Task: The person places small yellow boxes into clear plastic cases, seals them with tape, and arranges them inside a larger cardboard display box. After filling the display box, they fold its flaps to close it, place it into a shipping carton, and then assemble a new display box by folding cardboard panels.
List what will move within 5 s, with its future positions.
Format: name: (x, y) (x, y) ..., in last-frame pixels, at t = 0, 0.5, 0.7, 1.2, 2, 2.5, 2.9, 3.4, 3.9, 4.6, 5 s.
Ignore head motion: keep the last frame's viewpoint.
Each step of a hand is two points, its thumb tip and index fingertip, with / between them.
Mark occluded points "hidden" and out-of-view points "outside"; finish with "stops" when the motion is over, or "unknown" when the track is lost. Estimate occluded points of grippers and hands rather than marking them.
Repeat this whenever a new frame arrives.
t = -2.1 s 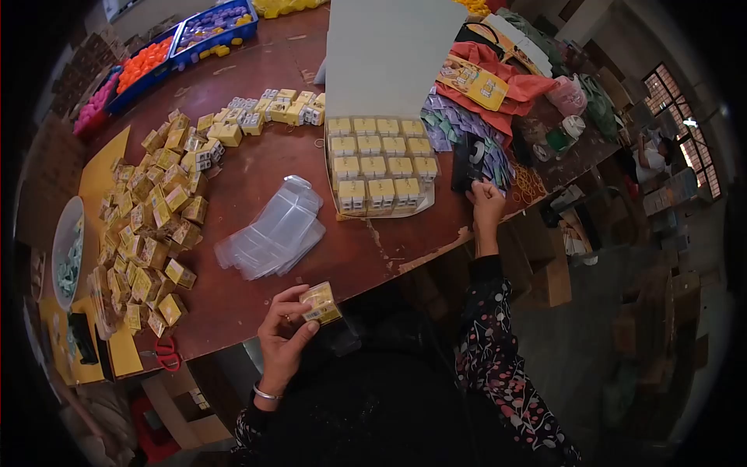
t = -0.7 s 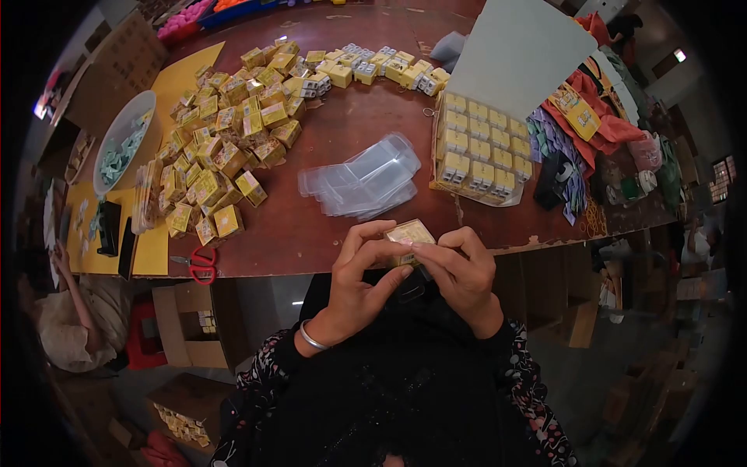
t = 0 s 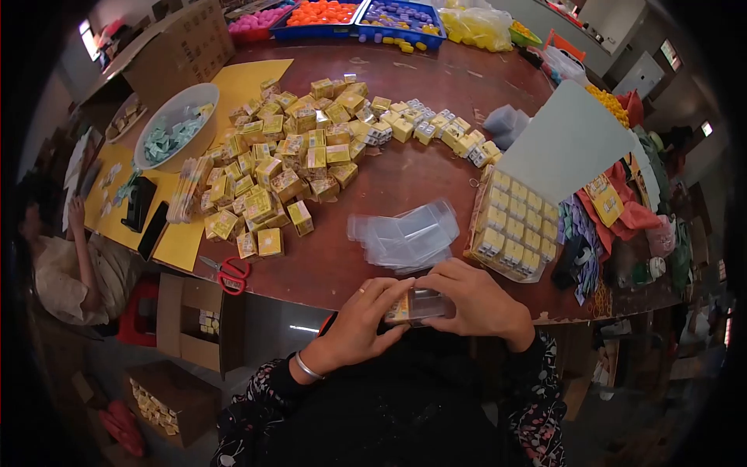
clear plastic case with yellow insert: (416, 306) (372, 293) (373, 290) (368, 290) (400, 301) (408, 310) (414, 313) (422, 317) (412, 364) stops
small yellow keychain toy with white keys: (376, 133) (372, 131) (376, 132) (399, 169) (429, 272) (434, 263) (427, 283) (424, 306) (413, 357) stops
left hand: (399, 326)/(414, 275) (372, 315)/(367, 275) (373, 312)/(366, 274) (370, 306)/(359, 268) (401, 315)/(388, 271) (406, 326)/(398, 279) (413, 332)/(403, 277) (415, 338)/(399, 269) (406, 358)/(414, 339) (408, 360)/(410, 351) (410, 351)/(414, 346)
right hand: (429, 319)/(419, 283) (358, 131)/(376, 121) (362, 135)/(379, 130) (396, 157)/(393, 165) (434, 270)/(431, 251) (439, 253)/(431, 247) (436, 275)/(431, 265) (458, 277)/(455, 257) (417, 352)/(418, 330) (419, 360)/(419, 351) (421, 352)/(422, 351)

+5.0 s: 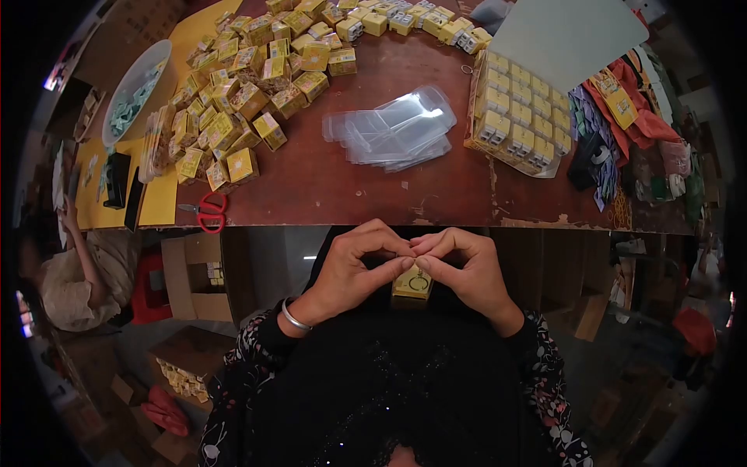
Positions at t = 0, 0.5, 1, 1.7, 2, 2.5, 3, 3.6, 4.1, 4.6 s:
clear plastic case with yellow insert: (412, 284) (416, 282) (423, 270) (425, 266) (425, 262) (439, 210) (439, 206) (438, 217) (444, 202) (520, 198)
small yellow keychain toy with white keys: (413, 277) (417, 271) (425, 261) (426, 257) (427, 252) (440, 205) (439, 203) (438, 209) (456, 213) (530, 210)
left hand: (408, 261)/(413, 254) (405, 286)/(414, 266) (410, 270)/(413, 252) (412, 262)/(415, 244) (412, 262)/(414, 244) (430, 234)/(434, 217) (435, 236)/(440, 219) (435, 240)/(438, 221) (444, 246)/(458, 244) (494, 235)/(527, 231)
right hand: (422, 262)/(424, 261) (429, 278)/(430, 269) (600, 178)/(594, 179) (592, 180)/(587, 180) (589, 181)/(584, 182) (501, 228)/(494, 218) (453, 226)/(452, 208) (447, 228)/(450, 204) (497, 204)/(464, 189) (539, 215)/(522, 202)

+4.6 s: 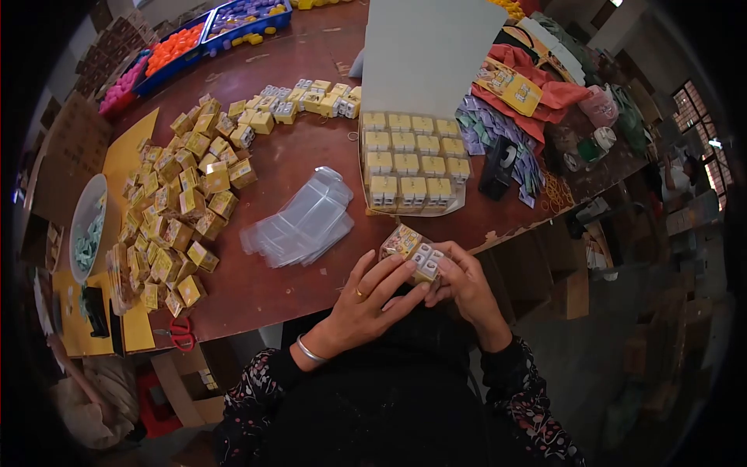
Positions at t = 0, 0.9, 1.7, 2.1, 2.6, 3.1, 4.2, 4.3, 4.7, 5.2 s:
clear plastic case with yellow insert: (414, 255) (478, 200) (478, 194) (473, 189) (465, 182) (468, 181) (485, 201) stops
small yellow keychain toy with white keys: (427, 262) (485, 204) (485, 195) (478, 190) hidden hidden hidden (488, 202) stops
yellow cardboard display box: (413, 161) (413, 161) (413, 161) (413, 161) (413, 161) (413, 161) (404, 161) (397, 166) stops
clear plastic case with yellow toy: (439, 191) (439, 191) (439, 191) (439, 191) (439, 191) (439, 191) (427, 195) (418, 203) (416, 196) (414, 199)
left hand: (401, 296)/(424, 285) (433, 236)/(444, 191) (434, 225)/(460, 197) (433, 225)/(458, 194) (440, 185)/(441, 150) (440, 171)/(441, 142) (349, 106)/(370, 111) (345, 110)/(363, 113) (374, 149)/(349, 108) (420, 207)/(437, 172)
right hand: (438, 262)/(423, 253) (489, 218)/(493, 189) (498, 213)/(474, 188) (482, 201)/(471, 188) (478, 186)/(469, 163) (468, 195)/(460, 157) (430, 208)/(456, 141) (422, 214)/(450, 148) (442, 214)/(458, 151) (443, 220)/(442, 213)

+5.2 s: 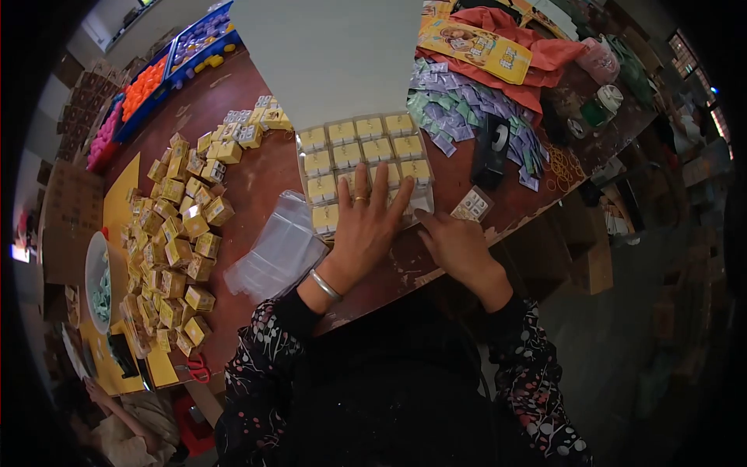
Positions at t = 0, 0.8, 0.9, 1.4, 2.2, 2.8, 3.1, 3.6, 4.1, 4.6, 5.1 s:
clear plastic case with yellow toy: (391, 206) (396, 204) (397, 204) (399, 202) (403, 199) (393, 202) (393, 206) (404, 198) (417, 194) stops
left hand: (399, 219)/(408, 178) (397, 212)/(392, 173) (410, 221)/(393, 169) (415, 165)/(417, 127) (402, 206)/(405, 164) (375, 230)/(358, 167) (369, 226)/(356, 169) (371, 215)/(373, 175) (384, 228)/(384, 221) (388, 225)/(390, 212) (386, 261)/(398, 239)
right hand: (426, 230)/(424, 222) (423, 229)/(418, 217) (423, 230)/(418, 217) (420, 241)/(420, 235) (420, 222)/(423, 202) (404, 219)/(387, 181) (406, 214)/(390, 192) (418, 202)/(398, 178) (436, 152)/(419, 166) (466, 168)/(476, 162) (465, 220)/(491, 195)

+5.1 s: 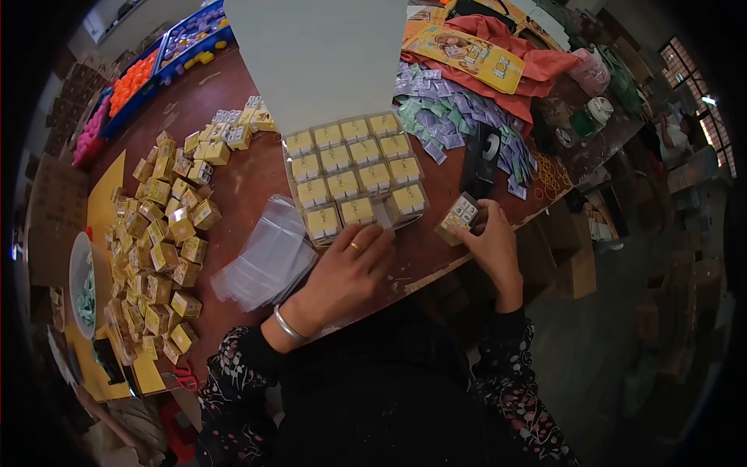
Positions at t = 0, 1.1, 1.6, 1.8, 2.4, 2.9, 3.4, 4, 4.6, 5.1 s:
clear plastic case with yellow insert: (460, 218) (388, 194) (381, 198) (379, 197) (386, 199) (375, 200) (373, 202) (383, 202) (383, 202) hidden
small yellow keychain toy with white keys: (466, 210) (400, 188) (392, 194) (385, 194) (389, 194) (376, 197) (379, 198) (382, 200) (382, 200) hidden
left hand: (379, 270)/(391, 248) (355, 241)/(364, 212) (349, 239)/(358, 213) (349, 237)/(358, 210) (358, 225)/(363, 191) (348, 231)/(353, 194) (357, 226)/(357, 184) (376, 223)/(379, 179) (253, 111)/(253, 101) (327, 175)/(319, 148)
right hand: (456, 228)/(481, 204) (422, 208)/(401, 171) (400, 213)/(370, 182) (393, 215)/(374, 182) (403, 213)/(389, 176) (395, 213)/(380, 179) (381, 223)/(373, 182) (408, 215)/(409, 165) (461, 94)/(428, 89) (378, 130)/(385, 133)

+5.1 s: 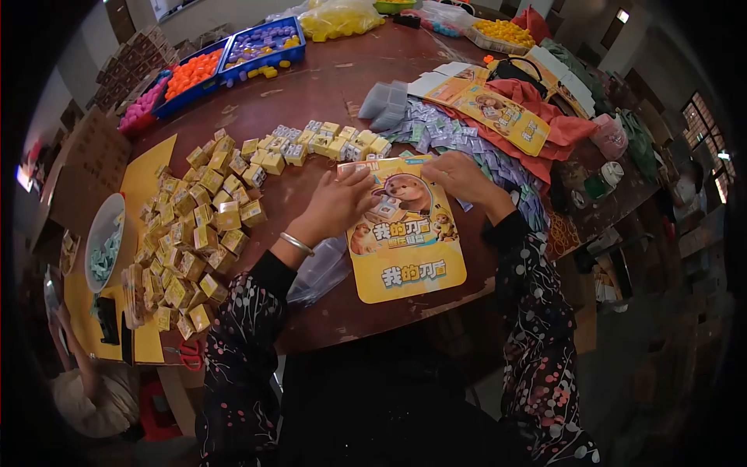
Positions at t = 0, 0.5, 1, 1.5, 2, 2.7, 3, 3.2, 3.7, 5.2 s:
left hand: (375, 202)/(371, 179) (389, 271)/(382, 228) (371, 271)/(368, 233) (359, 269)/(355, 225) (359, 268)/(360, 240) (365, 265)/(377, 244) (371, 263)/(382, 244) (378, 255)/(388, 236) (394, 247)/(393, 234) (395, 250)/(394, 234)
right hand: (422, 173)/(426, 177) (425, 264)/(416, 221) (441, 250)/(451, 208) (450, 250)/(456, 213) (445, 251)/(454, 228) (449, 247)/(452, 233) (452, 243)/(455, 236) (450, 237)/(453, 232) (508, 216)/(510, 215) (504, 235)/(500, 240)

